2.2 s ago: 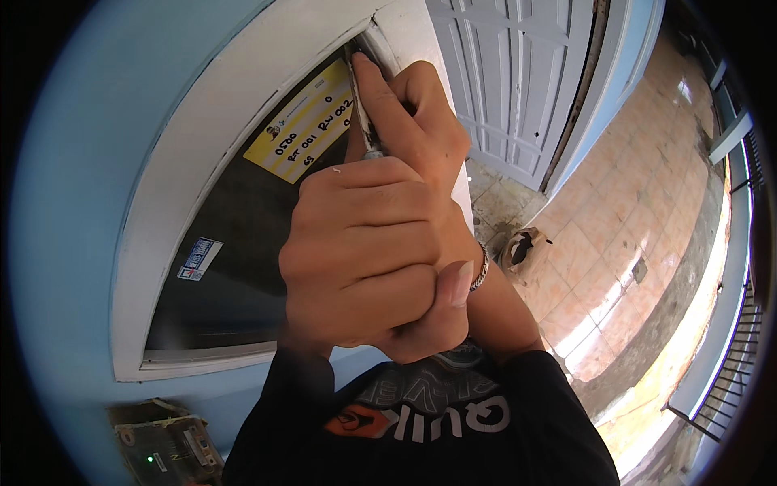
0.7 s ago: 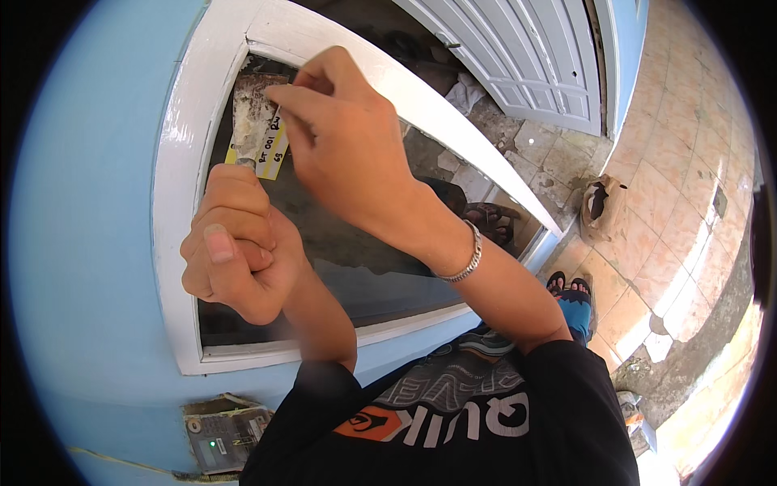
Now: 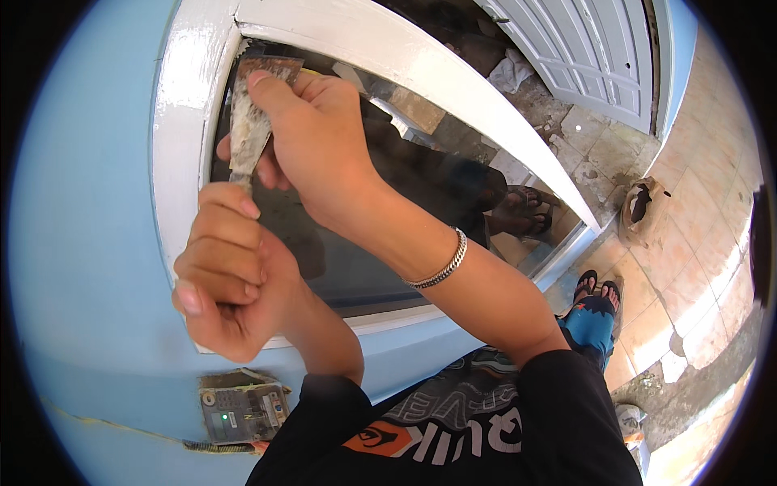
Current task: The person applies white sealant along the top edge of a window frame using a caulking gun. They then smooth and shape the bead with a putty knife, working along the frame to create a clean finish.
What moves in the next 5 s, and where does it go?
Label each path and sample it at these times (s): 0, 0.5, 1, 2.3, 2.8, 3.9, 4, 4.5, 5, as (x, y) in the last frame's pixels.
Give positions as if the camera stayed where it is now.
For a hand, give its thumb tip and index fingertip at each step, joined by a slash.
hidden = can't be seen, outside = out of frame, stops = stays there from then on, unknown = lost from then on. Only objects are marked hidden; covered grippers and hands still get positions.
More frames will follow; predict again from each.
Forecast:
rusty putty knife with wooden handle: (244, 160) (240, 161) (232, 159) (249, 151) (247, 138) (252, 137) (246, 141) (247, 138) (242, 133)
left hand: (197, 294)/(248, 299) (169, 295)/(233, 313) (150, 289)/(224, 316) (219, 299)/(263, 307) (196, 286)/(248, 314) (199, 277)/(265, 310) (192, 282)/(261, 315) (182, 272)/(255, 311) (177, 274)/(248, 312)
right hand: (261, 69)/(236, 110) (253, 67)/(225, 112) (251, 71)/(222, 109) (256, 68)/(236, 112) (261, 59)/(232, 99) (280, 56)/(250, 101) (277, 57)/(247, 102) (278, 59)/(249, 101) (259, 65)/(244, 110)

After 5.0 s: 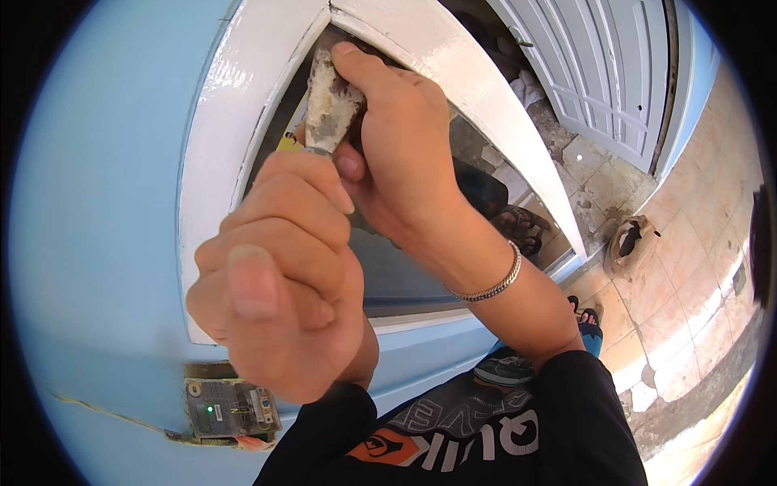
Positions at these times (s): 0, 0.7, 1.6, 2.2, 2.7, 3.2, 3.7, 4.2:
rusty putty knife with wooden handle: (323, 134) (323, 129) (539, 262) (531, 266) (416, 154) (353, 118) (352, 132) (373, 102)
left hand: (261, 300)/(310, 330) (271, 311)/(310, 320) (349, 289)/(334, 282) (350, 284)/(337, 281) (351, 279)/(343, 272) (352, 278)/(345, 271) stops
right hand: (332, 57)/(306, 103) (342, 43)/(305, 86) (525, 280)/(539, 231) (514, 275)/(533, 238) (412, 179)/(387, 107) (374, 138)/(362, 83) (369, 143)/(353, 95) (390, 144)/(353, 94)

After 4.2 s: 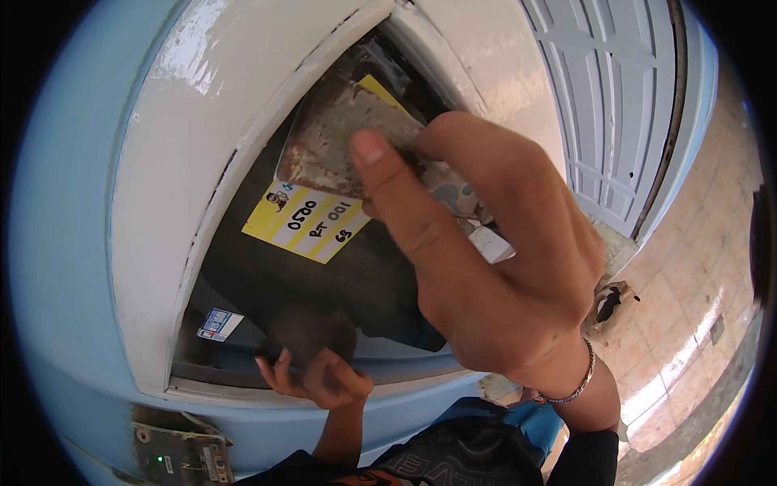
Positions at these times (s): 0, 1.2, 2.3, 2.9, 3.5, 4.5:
rusty putty knife with wooden handle: (407, 164) (374, 162) (415, 151) (457, 175) (448, 160) (432, 163)
right hand: (413, 224)/(386, 148) (419, 219)/(391, 145) (424, 193)/(418, 124) (446, 181)/(437, 121) (432, 176)/(439, 170) (419, 180)/(422, 163)

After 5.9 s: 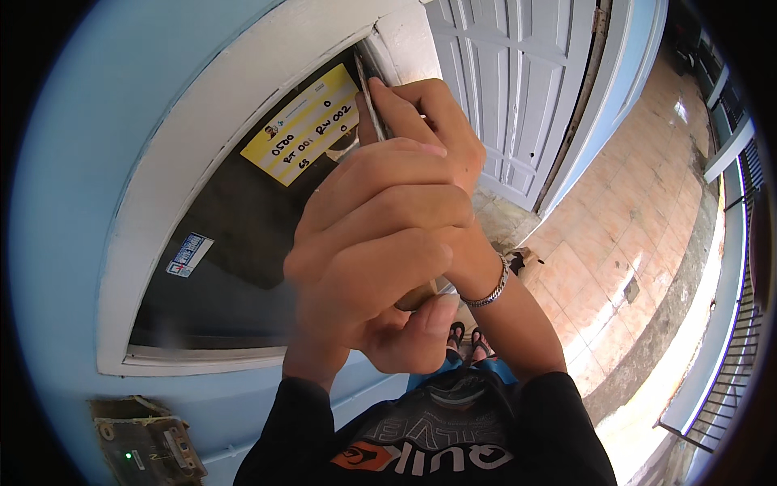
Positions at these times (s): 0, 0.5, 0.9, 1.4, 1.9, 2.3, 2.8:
rusty putty knife with wooden handle: (379, 128) (350, 107) (358, 111) (356, 91) (352, 105) (349, 132) (339, 113)
left hand: (462, 327)/(418, 244) (376, 346)/(384, 269) (396, 345)/(395, 272) (420, 321)/(396, 268) (390, 288)/(379, 276) (380, 304)/(375, 282) (236, 251)/(292, 271)
right hand: (368, 138)/(371, 85) (351, 127)/(346, 66) (354, 136)/(369, 82) (345, 138)/(364, 77) (334, 136)/(352, 85) (332, 131)/(352, 121) (324, 127)/(345, 117)

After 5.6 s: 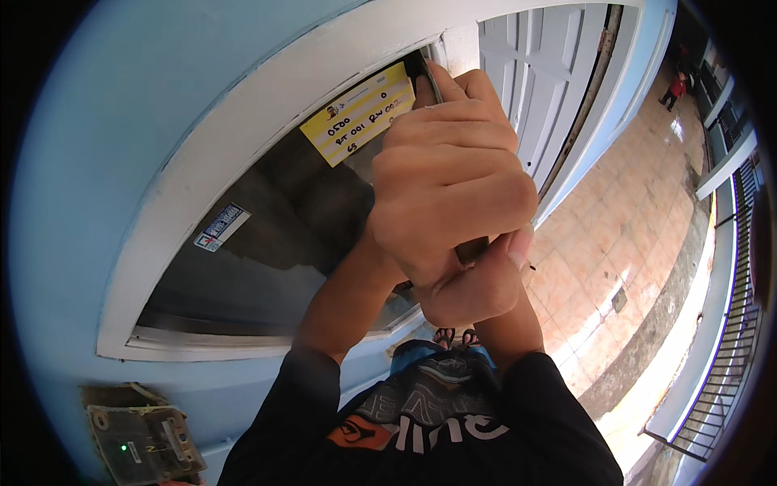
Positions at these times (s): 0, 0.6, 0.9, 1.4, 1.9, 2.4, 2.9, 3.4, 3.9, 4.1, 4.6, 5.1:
rusty putty knife with wooden handle: (437, 95) (427, 129) (452, 275) (461, 289) (453, 314) (480, 272) (449, 206) (438, 165) (441, 190) (438, 196) (446, 190) (440, 220)
left hand: (479, 243)/(465, 213) (486, 267)/(468, 235) (468, 339)/(461, 331) (467, 369)/(465, 358) (452, 290)/(449, 273) (430, 247)/(416, 201) (528, 323)/(517, 289) (532, 292)/(520, 260) (511, 290)/(527, 271) (510, 290)/(529, 270) (514, 280)/(541, 269) (469, 288)/(493, 282)
right hand: (399, 128)/(417, 76) (412, 130)/(422, 76) (454, 274)/(451, 241) (465, 294)/(459, 278) (455, 315)/(449, 289) (456, 256)/(467, 227) (424, 201)/(439, 155) (408, 171)/(419, 111) (421, 190)/(430, 142) (420, 184)/(429, 139) (422, 172)/(433, 133) (436, 229)/(437, 186)

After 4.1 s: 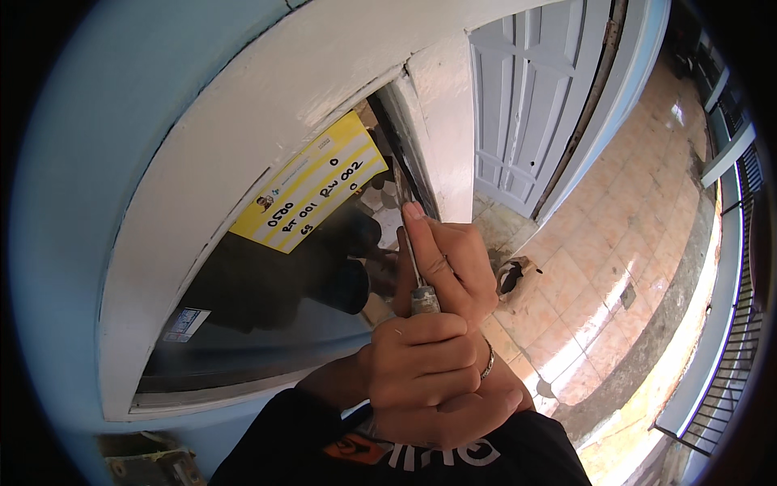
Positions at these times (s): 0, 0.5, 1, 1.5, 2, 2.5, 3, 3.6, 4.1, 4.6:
rusty putty knife with wooden handle: (419, 282) (428, 276) (428, 282) (471, 326) (424, 222) (411, 220) (411, 225) (414, 219) (414, 212) (405, 209)
left hand: (500, 389)/(520, 390) (505, 381)/(532, 393) (461, 356)/(486, 358) (477, 417)/(490, 401) (258, 350)/(232, 341) (259, 349)/(237, 341) (260, 351)/(239, 349) (261, 354)/(239, 352) (263, 354)/(242, 355) (262, 359)/(245, 352)
right hand: (402, 247)/(408, 200) (404, 233)/(412, 192) (427, 283)/(425, 238) (469, 336)/(469, 303) (408, 241)/(417, 197) (400, 241)/(410, 199) (402, 243)/(415, 200) (415, 234)/(418, 191) (410, 230)/(417, 186) (399, 233)/(410, 184)

